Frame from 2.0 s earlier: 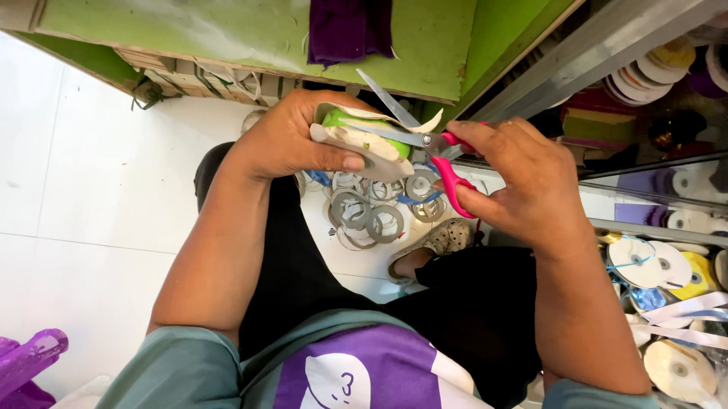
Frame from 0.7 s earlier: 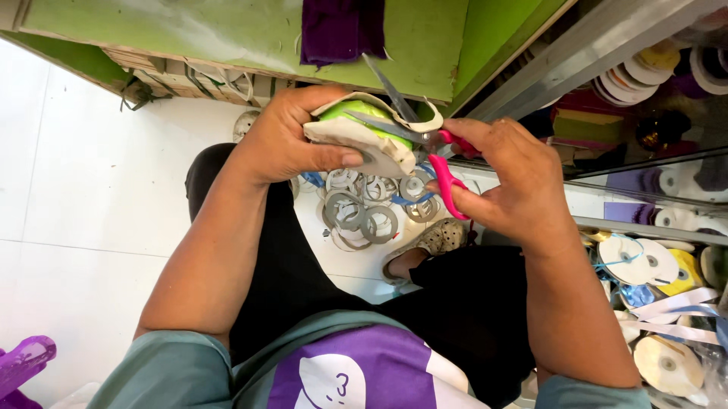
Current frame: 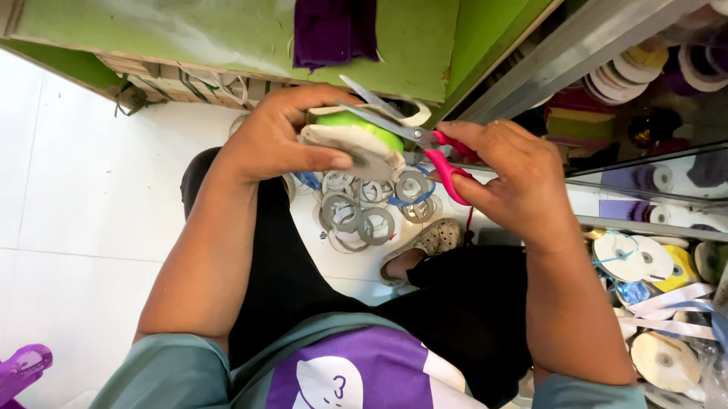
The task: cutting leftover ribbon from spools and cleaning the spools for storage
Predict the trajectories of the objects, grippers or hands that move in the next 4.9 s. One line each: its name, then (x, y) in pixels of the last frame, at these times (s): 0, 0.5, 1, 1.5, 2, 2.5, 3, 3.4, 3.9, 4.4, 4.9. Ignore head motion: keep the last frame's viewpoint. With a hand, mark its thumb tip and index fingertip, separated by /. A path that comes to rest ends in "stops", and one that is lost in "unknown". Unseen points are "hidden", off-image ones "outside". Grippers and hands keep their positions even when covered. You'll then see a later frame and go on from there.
lime green ribbon spool: (354, 140) (356, 134) (347, 145) (348, 102) (345, 123) (345, 137) (353, 140) (357, 113) (353, 131) (350, 110) (346, 127)
pink-handled scissors: (421, 135) (421, 136) (410, 148) (426, 115) (421, 131) (415, 142) (412, 139) (427, 120) (421, 133) (428, 118) (418, 133)
left hand: (346, 165)/(361, 109) (351, 159)/(363, 112) (348, 175)/(366, 133) (331, 142)/(358, 87) (344, 148)/(347, 109) (346, 170)/(353, 137) (355, 173)/(366, 134) (364, 137)/(372, 77) (355, 167)/(358, 111) (341, 138)/(357, 87) (343, 153)/(354, 119)
right hand: (442, 158)/(440, 129) (417, 183)/(435, 126) (429, 172)/(431, 136) (422, 157)/(442, 116) (433, 158)/(439, 126) (434, 163)/(432, 137) (436, 164)/(431, 137) (430, 161)/(440, 113) (436, 170)/(436, 126) (424, 163)/(438, 117) (432, 162)/(432, 126)

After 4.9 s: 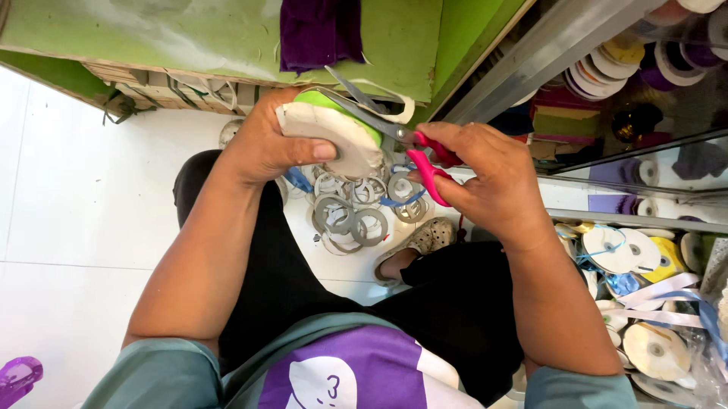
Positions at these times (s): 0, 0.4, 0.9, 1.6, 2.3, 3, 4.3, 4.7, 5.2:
lime green ribbon spool: (332, 131) (328, 146) (333, 136) (377, 155) (341, 133) (303, 114) (313, 140) (318, 155) (312, 133)
pink-handled scissors: (403, 134) (390, 146) (415, 103) (424, 112) (408, 119) (358, 136) (378, 144) (374, 152) (372, 139)
left hand: (330, 156)/(340, 122) (330, 180)/(341, 138) (337, 163)/(349, 108) (336, 146)/(352, 93) (333, 147)/(320, 105) (297, 126)/(280, 94) (312, 159)/(309, 107) (322, 177)/(318, 114) (309, 143)/(310, 105)
right hand: (418, 162)/(416, 127) (411, 175)/(405, 136) (413, 167)/(423, 109) (392, 177)/(409, 110) (394, 177)/(396, 115) (356, 195)/(366, 142) (371, 193)/(384, 153) (375, 192)/(385, 153) (370, 188)/(381, 147)

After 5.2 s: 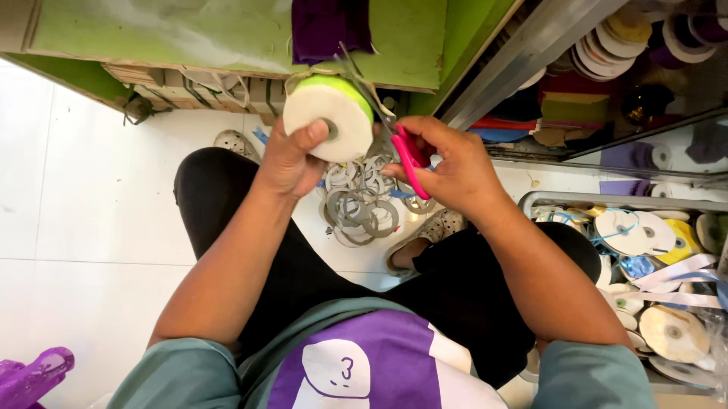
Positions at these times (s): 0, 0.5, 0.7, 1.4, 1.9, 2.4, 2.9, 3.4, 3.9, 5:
lime green ribbon spool: (329, 117) (324, 132) (330, 144) (338, 132) (331, 138) (337, 139) (338, 147) (337, 104) (338, 123) (346, 124)
pink-handled scissors: (387, 120) (390, 130) (385, 138) (391, 124) (389, 130) (389, 133) (392, 137) (400, 112) (400, 121) (401, 121)
left hand: (327, 126)/(327, 90) (332, 148)/(332, 113) (342, 170)/(340, 134) (350, 144)/(346, 116) (345, 160)/(339, 128) (354, 159)/(347, 126) (349, 171)/(351, 137) (326, 108)/(330, 84) (344, 126)/(339, 106) (355, 142)/(353, 115)
right hand: (385, 168)/(396, 128) (396, 172)/(401, 129) (392, 183)/(397, 131) (388, 182)/(399, 117) (392, 173)/(400, 126) (386, 186)/(398, 131) (393, 178)/(401, 133) (398, 159)/(411, 116) (402, 165)/(412, 120) (396, 171)/(411, 118)

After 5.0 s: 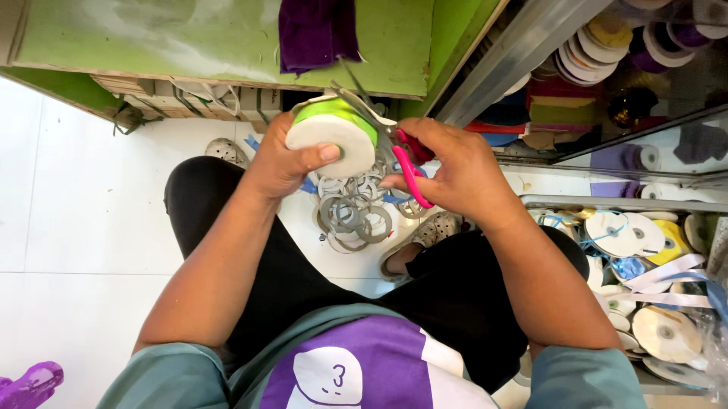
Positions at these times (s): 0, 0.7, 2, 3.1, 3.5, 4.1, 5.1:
lime green ribbon spool: (332, 136) (327, 141) (323, 142) (322, 153) (310, 155) (238, 99) (222, 78)
pink-handled scissors: (387, 132) (389, 127) (383, 137) (374, 146) (374, 150) (383, 12) (375, 6)
purple cloth: (318, 34) (318, 34) (318, 34) (318, 34) (318, 34) (318, 34) (342, 45)
left hand: (342, 153)/(339, 127) (332, 165)/(340, 113) (332, 162)/(334, 125) (332, 169)/(330, 144) (316, 171)/(318, 147) (199, 94)/(239, 66) (164, 72)/(194, 27)
right hand: (383, 181)/(396, 129) (384, 171)/(394, 131) (382, 181)/(390, 141) (378, 190)/(384, 145) (383, 189)/(383, 152) (395, 39)/(394, 13) outside

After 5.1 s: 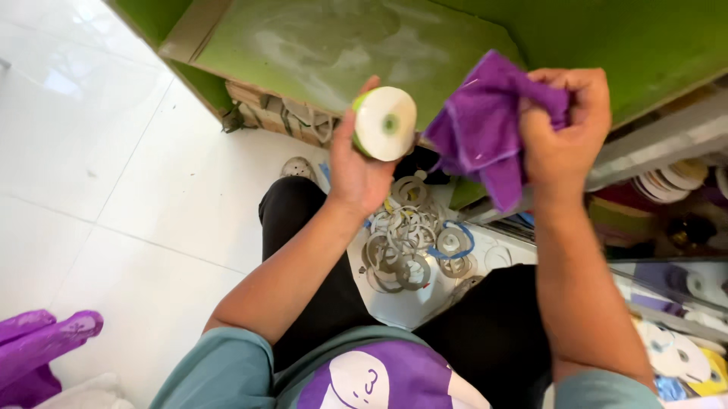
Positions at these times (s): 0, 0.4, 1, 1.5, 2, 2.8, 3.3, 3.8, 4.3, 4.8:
lime green ribbon spool: (384, 124) (452, 152) (461, 161) (461, 168) (459, 160) (459, 150) (479, 183) (468, 174) stops
purple cloth: (491, 125) (478, 150) (477, 189) (487, 171) (462, 191) (457, 184) (515, 151) (504, 194) (492, 193) (489, 194)
left hand: (354, 111)/(373, 83) (434, 131)/(461, 117) (428, 130)/(470, 125) (431, 136)/(474, 134) (422, 126)/(466, 124) (437, 137)/(468, 129) (458, 151)/(486, 148) (450, 128)/(480, 141) (455, 138)/(477, 144) (451, 137)/(477, 143)
right hand: (535, 101)/(549, 94) (479, 134)/(489, 120) (463, 191)/(476, 174) (470, 170)/(483, 151) (441, 196)/(453, 176) (450, 188)/(459, 160) (516, 138)/(524, 130) (483, 169)/(491, 139) (480, 158)/(475, 143) (473, 160)/(479, 145)

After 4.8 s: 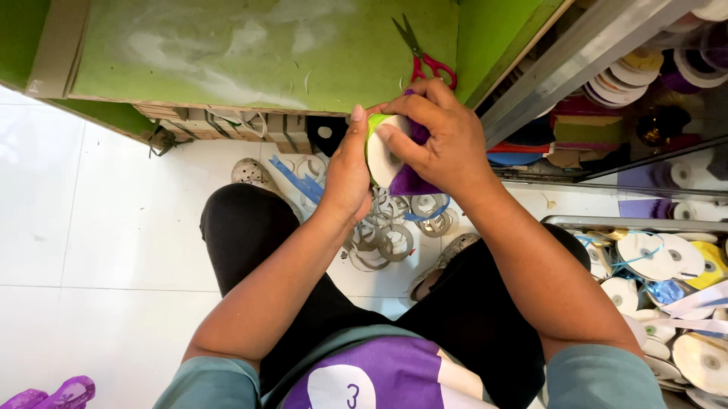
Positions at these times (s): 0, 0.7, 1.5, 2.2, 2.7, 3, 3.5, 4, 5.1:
lime green ribbon spool: (388, 149) (387, 151) (384, 151) (353, 126) (380, 144) (387, 150) (310, 100) (367, 122) (359, 135)
purple cloth: (414, 161) (416, 164) (416, 163) (409, 142) (405, 157) (418, 141) (429, 163) (438, 131) (418, 131)
left hand: (355, 108)/(391, 104) (358, 110)/(391, 108) (355, 110)/(391, 107) (307, 102)/(351, 89) (352, 115)/(381, 103) (354, 118)/(394, 113) (305, 95)/(293, 58) (379, 144)/(363, 80) (378, 150)/(357, 98)
right hand: (383, 129)/(385, 110) (390, 123)/(388, 111) (396, 118)/(389, 110) (417, 120)/(423, 87) (391, 106)/(389, 95) (410, 91)/(416, 84) (428, 114)/(429, 99) (462, 92)/(459, 65) (437, 108)/(428, 83)

